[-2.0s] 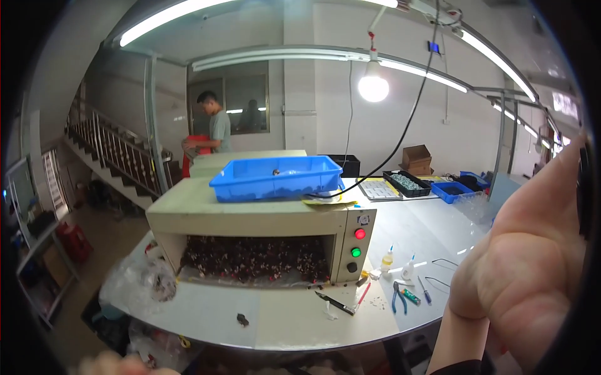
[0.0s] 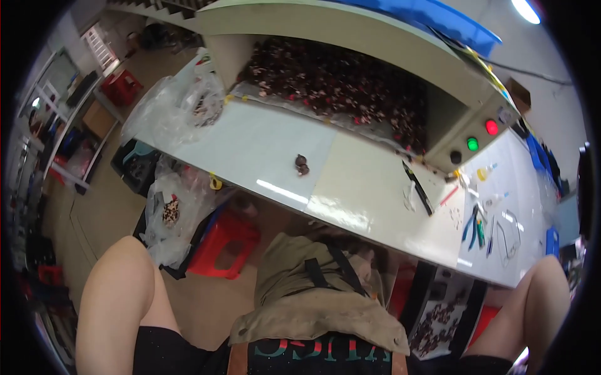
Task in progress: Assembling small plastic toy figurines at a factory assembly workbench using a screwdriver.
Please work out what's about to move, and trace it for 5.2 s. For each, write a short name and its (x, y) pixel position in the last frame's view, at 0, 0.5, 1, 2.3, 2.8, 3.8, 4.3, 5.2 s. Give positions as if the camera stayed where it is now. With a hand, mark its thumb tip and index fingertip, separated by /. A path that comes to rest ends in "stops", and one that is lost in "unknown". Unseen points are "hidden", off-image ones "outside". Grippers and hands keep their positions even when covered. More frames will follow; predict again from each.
brown monkey figurine with red bow: hidden hidden hidden hidden hidden (333, 97) (396, 165) (395, 177)

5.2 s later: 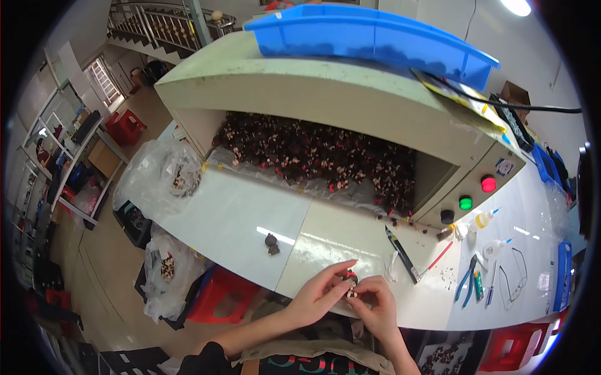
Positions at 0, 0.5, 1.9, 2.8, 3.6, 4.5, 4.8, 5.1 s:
brown monkey figurine with red bow: (350, 284) (353, 271) (356, 270) (301, 331) hidden outside hidden hidden
thin-framed eyeglasses: (514, 278) (514, 278) (512, 264) (418, 287) (307, 332) outside outside hidden
left hand: (347, 285)/(353, 263) (344, 266)/(353, 255) (350, 264)/(358, 252) (323, 345)/(332, 308) (203, 357)/(216, 361) unknown
right hand: (349, 301)/(357, 290) (351, 285)/(360, 274) (506, 270)/(513, 265) (444, 317)/(423, 334) outside unknown

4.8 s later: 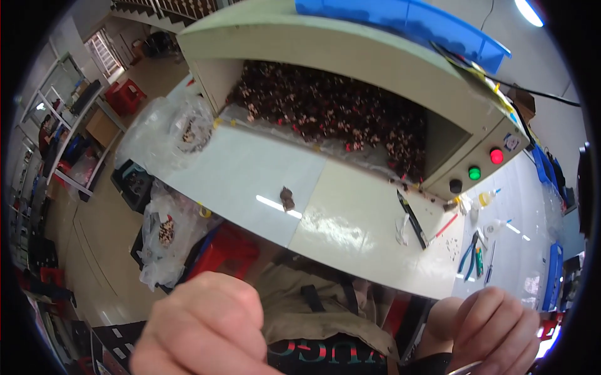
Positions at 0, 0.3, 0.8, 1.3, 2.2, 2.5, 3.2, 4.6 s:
brown monkey figurine with red bow: hidden hidden hidden (369, 210) (375, 217) (373, 217) (371, 216) (389, 217)
left hand: outside outside (344, 331)/(330, 331) (365, 204)/(370, 194) (369, 213)/(375, 203) (368, 214)/(375, 203) (363, 210)/(370, 203) (383, 216)/(389, 206)
right hand: outside (475, 360)/(478, 354) (476, 265)/(470, 270) (372, 233)/(381, 215) (374, 232)/(381, 220) (374, 231)/(381, 221) (372, 231)/(379, 220) (396, 225)/(401, 214)

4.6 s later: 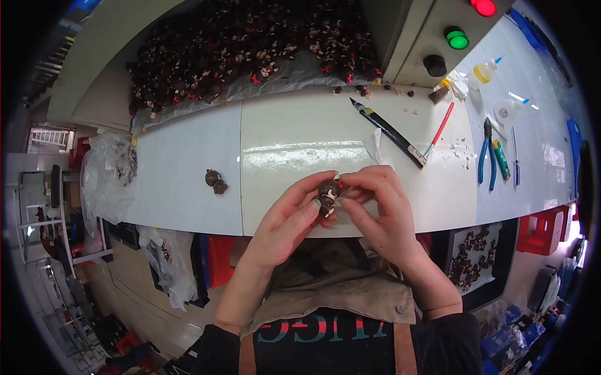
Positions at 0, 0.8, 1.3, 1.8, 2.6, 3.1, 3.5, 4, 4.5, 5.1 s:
brown monkey figurine with red bow: (329, 197) (331, 200) (330, 201) (299, 234) (305, 216) (304, 214) (305, 213) (305, 212) (311, 211) (306, 228)
brown monkey figurine with red bow: (216, 182) (216, 182) (216, 182) (216, 182) (257, 204) (267, 208) (270, 209) (269, 212) (276, 215) (310, 187)
left hand: (313, 205)/(327, 174) (323, 204)/(331, 174) (327, 216)/(328, 177) (300, 252)/(291, 208) (241, 229)/(222, 195) (252, 237)/(238, 197) (252, 238)/(243, 197) (241, 241)/(247, 194) (256, 245)/(256, 197) (321, 248)/(301, 210)
right hand: (350, 202)/(348, 185) (347, 206)/(342, 183) (344, 211)/(341, 184) (312, 238)/(303, 214) (321, 225)/(312, 201) (318, 223)/(312, 201) (319, 221)/(314, 201) (320, 221)/(316, 201) (325, 220)/(322, 200) (320, 241)/(312, 214)

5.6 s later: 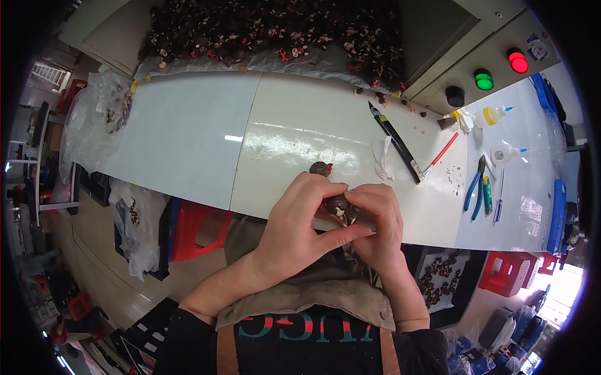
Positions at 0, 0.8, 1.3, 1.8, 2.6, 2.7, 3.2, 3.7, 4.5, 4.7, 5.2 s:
brown monkey figurine with red bow: (341, 209) (342, 200) (342, 201) (345, 203) (354, 202) (357, 203) (352, 206) (351, 208) (350, 213) (347, 214) (357, 209)
left hand: (357, 231)/(343, 189) (356, 227)/(349, 185) (341, 225)/(346, 180) (339, 228)/(345, 179) (340, 205)/(355, 178) (339, 202)/(354, 177) (336, 195)/(354, 179) (338, 191)/(364, 186) (333, 206)/(352, 193) (330, 212)/(345, 190) (343, 213)/(352, 183)
right hand: (342, 218)/(352, 194) (350, 215)/(361, 194) (358, 208)/(365, 188) (358, 210)/(366, 188) (355, 219)/(367, 183) (357, 221)/(369, 183) (355, 225)/(369, 177) (358, 226)/(367, 181) (348, 230)/(355, 187) (344, 232)/(355, 182) (350, 228)/(372, 193)

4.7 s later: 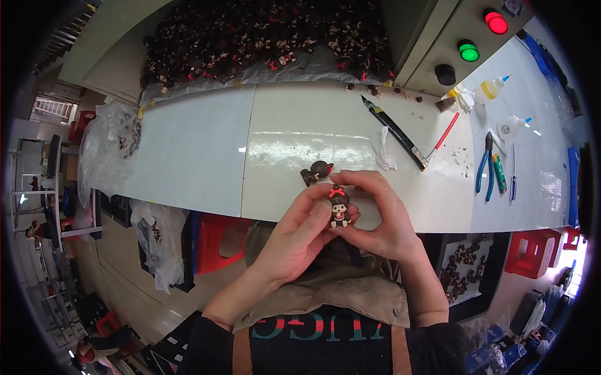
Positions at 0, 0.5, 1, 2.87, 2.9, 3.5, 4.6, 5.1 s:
brown monkey figurine with red bow: (339, 207) (348, 201) (488, 247) hidden hidden hidden hidden hidden
brown monkey figurine with red bow: (316, 172) (316, 172) (316, 172) (311, 180) (309, 180) (303, 178) (299, 171) (305, 173)
small blue-handled screwdriver: (514, 175) (514, 175) (514, 175) (408, 190) (402, 192) (338, 199) (329, 196) (337, 199)
left hand: (321, 206)/(336, 186) (333, 206)/(342, 178) (361, 373)/(343, 356) (295, 161)/(321, 148) (294, 162)/(322, 150) (283, 156)/(308, 142) (283, 155)/(306, 148) (287, 154)/(311, 150)
right hand: (340, 225)/(343, 177) (346, 221)/(359, 185) (483, 261)/(490, 234) (423, 197)/(413, 183) (414, 199)/(404, 185) (353, 216)/(342, 201) (343, 219)/(334, 195) (350, 218)/(338, 196)

